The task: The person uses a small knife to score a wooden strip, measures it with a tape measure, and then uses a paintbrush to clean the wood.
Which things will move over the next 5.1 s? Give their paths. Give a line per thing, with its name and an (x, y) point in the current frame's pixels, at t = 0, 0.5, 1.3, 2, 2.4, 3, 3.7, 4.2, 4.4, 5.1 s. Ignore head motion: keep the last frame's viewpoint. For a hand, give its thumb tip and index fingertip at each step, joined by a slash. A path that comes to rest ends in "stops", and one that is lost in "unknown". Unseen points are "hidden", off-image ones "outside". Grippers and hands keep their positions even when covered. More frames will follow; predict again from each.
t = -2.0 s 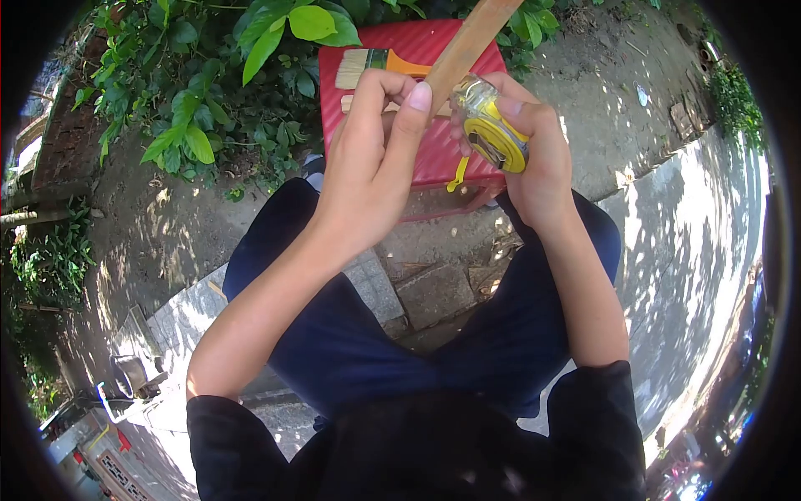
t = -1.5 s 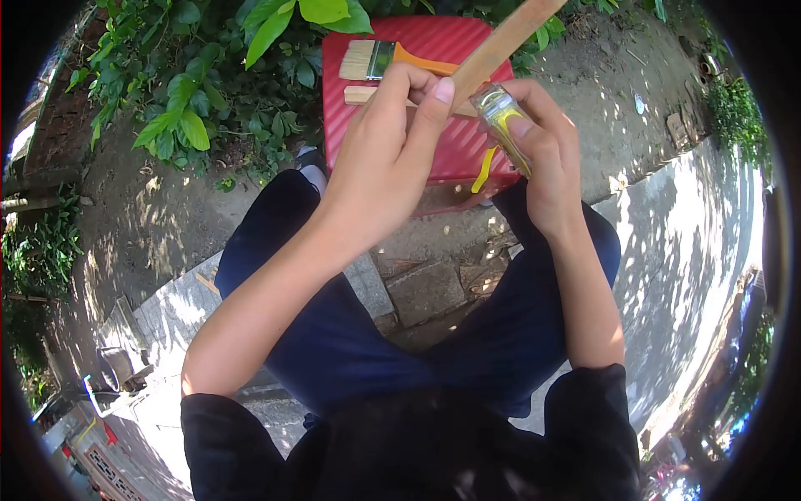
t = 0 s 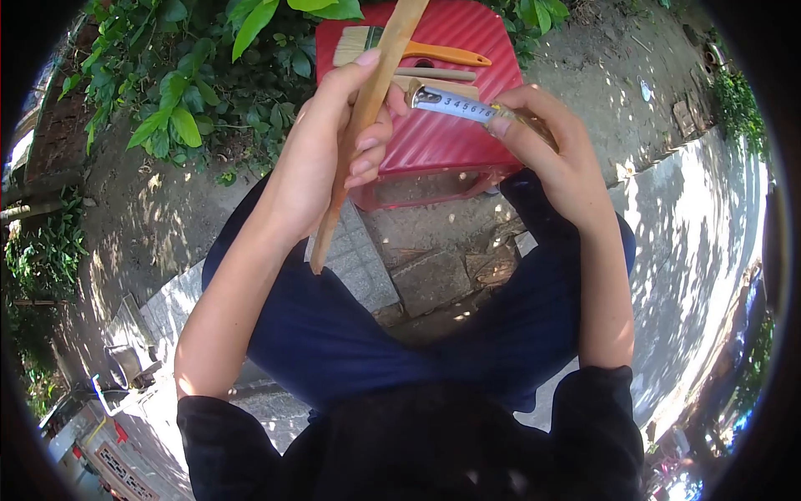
long wooden strip: (373, 90) (408, 81) (417, 81) (416, 81) hidden hidden (421, 81) stops
yellow tape measure: (526, 129) (510, 149) (519, 165) (514, 169) (513, 169) stops
left hand: (361, 47)/(399, 112) (398, 50)/(396, 132) (398, 56)/(375, 151) (392, 59)/(376, 142) unknown
right hand: (500, 122)/(498, 111) (492, 125)/(486, 135) (514, 145)/(488, 157) (500, 142)/(482, 164) (499, 142)/(475, 158) (500, 143)/(474, 157) (499, 145)/(483, 169) stops

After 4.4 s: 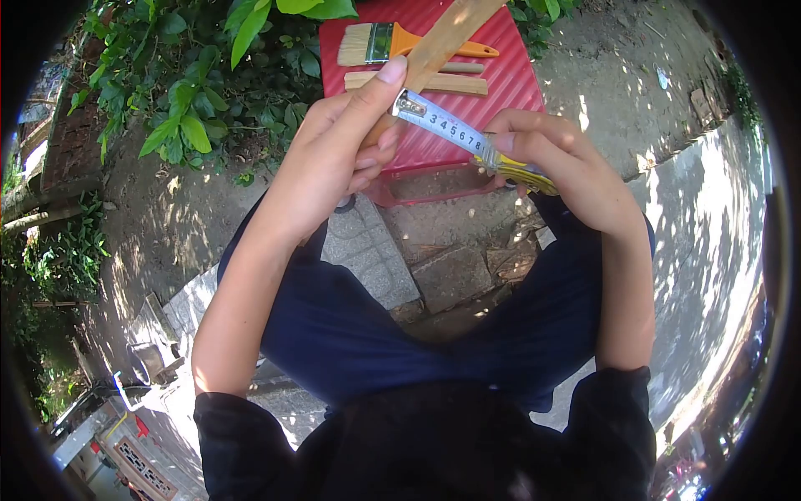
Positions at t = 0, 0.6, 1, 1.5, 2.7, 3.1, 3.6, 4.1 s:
long wooden strip: (413, 79) (413, 79) (411, 78) (407, 77) (405, 77) (405, 78) (397, 81) (368, 90)
yellow tape measure: (518, 167) (517, 167) (516, 168) (517, 166) (517, 165) (517, 165) (515, 162) (503, 154)
left hand: (395, 62)/(377, 144) (396, 63)/(377, 145) (394, 61)/(376, 144) (390, 60)/(373, 142) (391, 58)/(377, 144) (392, 60)/(377, 141) (387, 62)/(388, 134) (365, 58)/(391, 109)
right hand: (502, 138)/(494, 164) (502, 141)/(491, 162) (502, 140)/(490, 161) (501, 140)/(491, 160) (504, 140)/(491, 159) (502, 140)/(490, 158) (502, 137)/(489, 154) (494, 141)/(489, 148)

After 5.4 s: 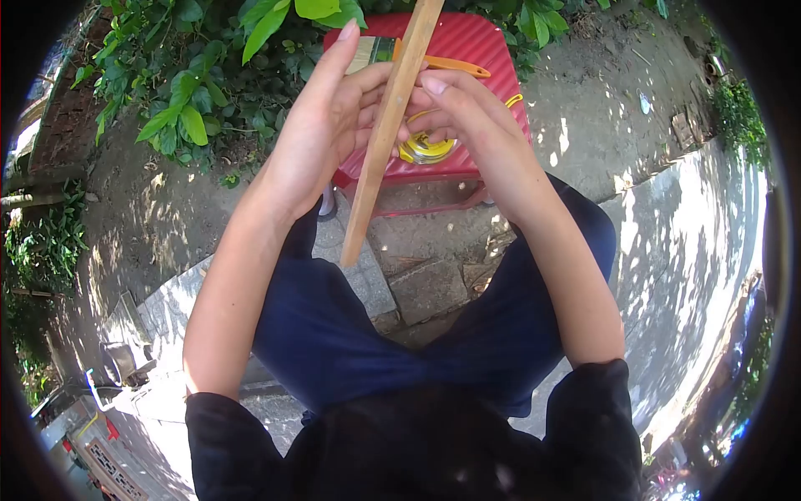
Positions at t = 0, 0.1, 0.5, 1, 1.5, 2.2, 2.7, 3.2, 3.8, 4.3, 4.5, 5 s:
long wooden strip: (396, 100) (399, 102) (376, 95) (310, 117) (304, 114) (378, 140) (388, 138) (327, 142) (192, 254) (198, 247) stops
yellow tape measure: (427, 142) (427, 142) (427, 142) (427, 142) (435, 143) (464, 38) (439, 23) stops
short wooden block: (416, 94) (416, 94) (416, 94) (416, 94) (416, 94) (416, 94) (411, 91) (409, 55) (336, 86) (331, 109) (330, 114) (337, 115)
left hand: (345, 28)/(423, 75) (349, 25)/(425, 74) (310, 29)/(405, 67) (278, 64)/(340, 76) (295, 63)/(335, 80) (389, 144)/(383, 128) (423, 146)/(419, 124) (356, 149)/(345, 131) (223, 247)/(204, 233) (235, 244)/(217, 230) stops
right hand: (433, 80)/(411, 86) (436, 80)/(415, 87) (481, 66)/(455, 60) (482, 118)/(484, 93) (424, 157)/(438, 101) (451, 33)/(475, 11) (433, 98)/(436, 73) (420, 68)/(421, 55) (354, 110)/(341, 88) (346, 135)/(331, 107) (345, 139)/(329, 111) (362, 131)/(345, 107)

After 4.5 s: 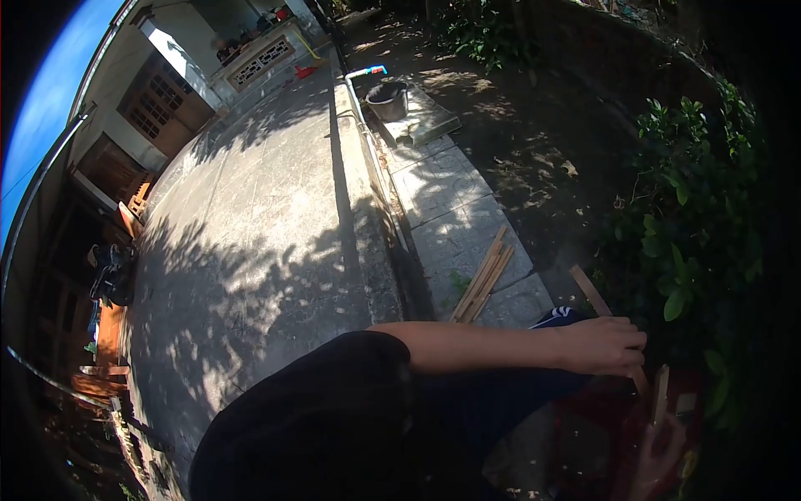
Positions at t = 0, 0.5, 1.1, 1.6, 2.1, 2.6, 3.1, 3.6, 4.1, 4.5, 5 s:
long wooden strip: (623, 341) (623, 341) (641, 381) (648, 392) (646, 431) stops
short wooden block: (660, 401) (656, 400) (675, 421) (676, 453) (705, 440) (712, 430) (709, 427) (697, 469) (682, 460) (683, 461) (657, 500)
small grey knife: hidden hidden hidden hidden hidden hidden (690, 439) (680, 456) (670, 446) (656, 467) (636, 492)
left hand: (624, 378)/(632, 363) (623, 377)/(632, 363) (633, 415)/(642, 401) (632, 454)/(646, 444) (678, 438)/(686, 429) (685, 437)/(690, 430) (699, 428)/(694, 427) (697, 439)/(696, 429) (670, 445)/(678, 425) (667, 449)/(682, 420) (635, 492)/(664, 483)
right hand: (654, 428)/(669, 416) (652, 431)/(666, 420) (662, 443)/(675, 435) (656, 476)/(666, 473) (688, 460)/(688, 446) (696, 454)/(694, 440) (695, 455)/(689, 438) (674, 473)/(679, 468) (655, 461)/(665, 457) (662, 461)/(669, 456) (637, 500)/(634, 499)

